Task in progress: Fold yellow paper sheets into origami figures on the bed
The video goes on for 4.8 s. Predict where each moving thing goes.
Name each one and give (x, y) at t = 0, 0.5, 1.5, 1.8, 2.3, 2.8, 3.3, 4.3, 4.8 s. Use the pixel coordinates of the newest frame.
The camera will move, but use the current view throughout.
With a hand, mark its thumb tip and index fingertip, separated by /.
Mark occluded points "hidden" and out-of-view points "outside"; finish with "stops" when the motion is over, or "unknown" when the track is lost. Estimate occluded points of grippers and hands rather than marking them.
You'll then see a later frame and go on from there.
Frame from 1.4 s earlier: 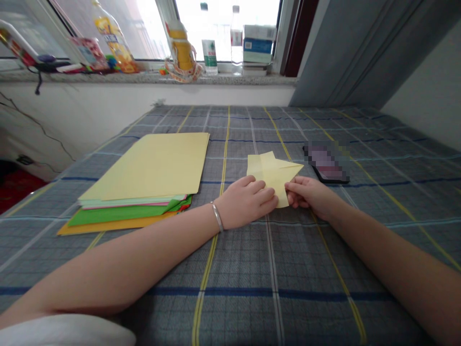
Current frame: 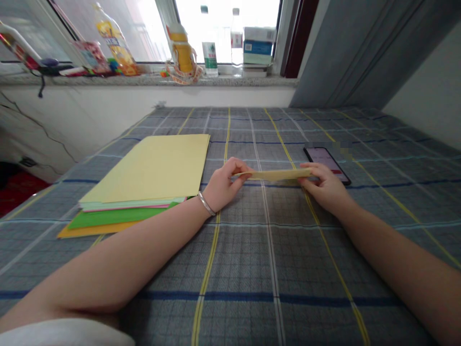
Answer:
folded yellow origami paper: (275, 174) (274, 183) (270, 196) (269, 196) (269, 193) (270, 190) (270, 186) stops
left hand: (246, 174)/(246, 174) (244, 171)/(247, 163) (244, 186)/(253, 183) (257, 201)/(271, 199) (268, 222)/(270, 199) (266, 210)/(266, 206) (260, 196)/(257, 195) (255, 189)/(260, 183) (266, 196)/(269, 182)
right hand: (297, 180)/(296, 177) (299, 175)/(299, 170) (294, 188)/(290, 183) (286, 197)/(280, 199) (283, 213)/(274, 204) (283, 208)/(280, 207) (286, 192)/(288, 194) (282, 187)/(286, 188) (284, 187)/(286, 187)

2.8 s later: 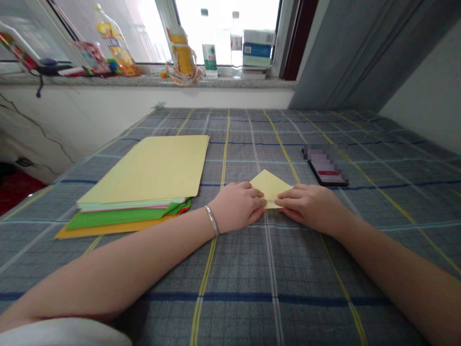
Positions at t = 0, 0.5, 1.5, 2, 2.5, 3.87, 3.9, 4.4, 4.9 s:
left hand: (265, 211)/(265, 207) (259, 197)/(256, 196) (254, 190)/(259, 184) (265, 197)/(268, 183) (269, 195)/(272, 182) (268, 194)/(273, 180) (268, 194)/(273, 180) (267, 199)/(287, 197) (272, 207)/(287, 199)
right hand: (282, 209)/(279, 208) (285, 193)/(287, 195) (281, 189)/(285, 189) (282, 188)/(285, 188) (283, 188)/(286, 189) (294, 197)/(307, 199) (294, 197)/(308, 199) (296, 197)/(311, 199) (303, 200)/(314, 200)

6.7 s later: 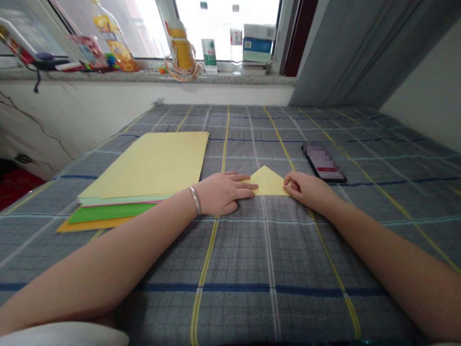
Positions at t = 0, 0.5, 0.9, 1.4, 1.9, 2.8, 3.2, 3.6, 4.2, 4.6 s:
left hand: (236, 203)/(255, 199) (233, 197)/(241, 198) (225, 194)/(228, 199) (235, 187)/(237, 174) (228, 202)/(236, 202) (249, 192)/(241, 196) (243, 187)/(248, 176) (261, 204)/(273, 191) (258, 207)/(269, 198) (256, 205)/(263, 200)
right hand: (286, 188)/(287, 187) (286, 188)/(286, 188) (286, 188)/(287, 187) (284, 188)/(285, 184) (288, 198)/(287, 200) (286, 190)/(289, 192) (285, 186)/(287, 187) (287, 186)/(282, 183) (300, 195)/(291, 198) (312, 197)/(307, 200)

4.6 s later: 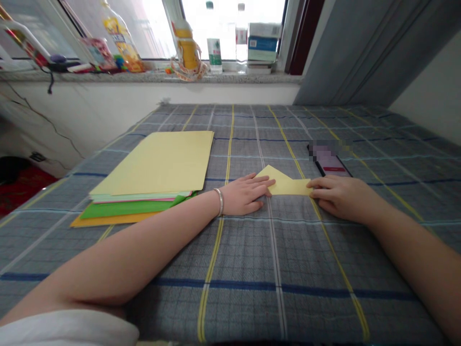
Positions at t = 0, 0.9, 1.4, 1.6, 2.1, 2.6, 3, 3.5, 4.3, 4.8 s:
left hand: (261, 204)/(268, 199) (257, 191)/(249, 179) (250, 193)/(254, 192) (256, 207)/(254, 201) (254, 201)/(253, 191) (258, 206)/(261, 192) (259, 210)/(263, 177) (257, 210)/(258, 192) (245, 204)/(252, 204) (244, 201)/(255, 201)
right hand: (319, 197)/(313, 199) (299, 193)/(297, 172) (296, 173)/(292, 169) (295, 178)/(292, 172) (297, 180)/(300, 176) (297, 176)/(290, 176) (273, 199)/(263, 179) (272, 210)/(263, 193) (260, 200)/(268, 204) (262, 199)/(271, 202)

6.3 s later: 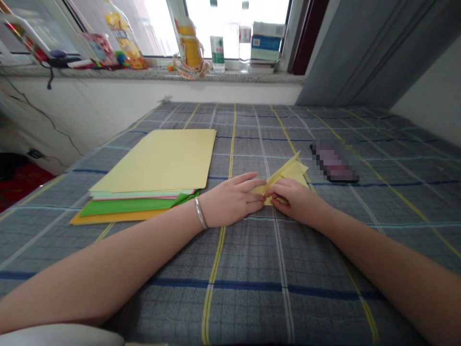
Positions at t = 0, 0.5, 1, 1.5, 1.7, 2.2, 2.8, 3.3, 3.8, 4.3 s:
folded yellow origami paper: (286, 175) (283, 176) (282, 179) (281, 180) (281, 179) (282, 177) (285, 180) (287, 186) (287, 186) (282, 188)
left hand: (254, 209)/(268, 208) (255, 208)/(261, 209) (257, 210)/(257, 209) (253, 211)/(253, 211) (253, 205)/(257, 206) (253, 201)/(264, 172) (257, 209)/(279, 199) (257, 209)/(279, 197) (258, 210)/(273, 201) (257, 210)/(273, 202)
right hand: (274, 199)/(268, 200) (274, 205)/(261, 208) (285, 206)/(276, 211) (287, 207)/(286, 212) (283, 203)/(282, 206) (276, 207)/(265, 202) (284, 194)/(283, 199) (295, 183)/(295, 186) (300, 175)/(295, 165) (290, 188)/(280, 178)

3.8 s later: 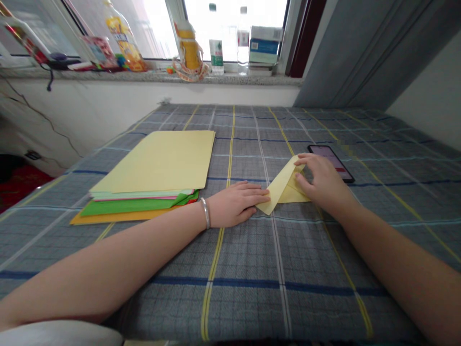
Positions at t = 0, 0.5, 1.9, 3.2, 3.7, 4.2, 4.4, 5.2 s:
folded yellow origami paper: (285, 186) (280, 188) (265, 174) (250, 175) (249, 175) (248, 174) (251, 177) (252, 177)
left hand: (256, 210)/(271, 201) (255, 210)/(271, 202) (258, 214)/(270, 177) (261, 197)/(260, 195) (255, 199)/(260, 199) (256, 201)/(267, 199) (256, 203)/(270, 201) (256, 208)/(267, 204)
right hand: (297, 175)/(292, 165) (287, 188)/(278, 179) (273, 197)/(266, 172) (271, 197)/(262, 174) (274, 212)/(259, 191) (271, 208)/(271, 209) (279, 201)/(281, 205) (277, 198)/(286, 201)

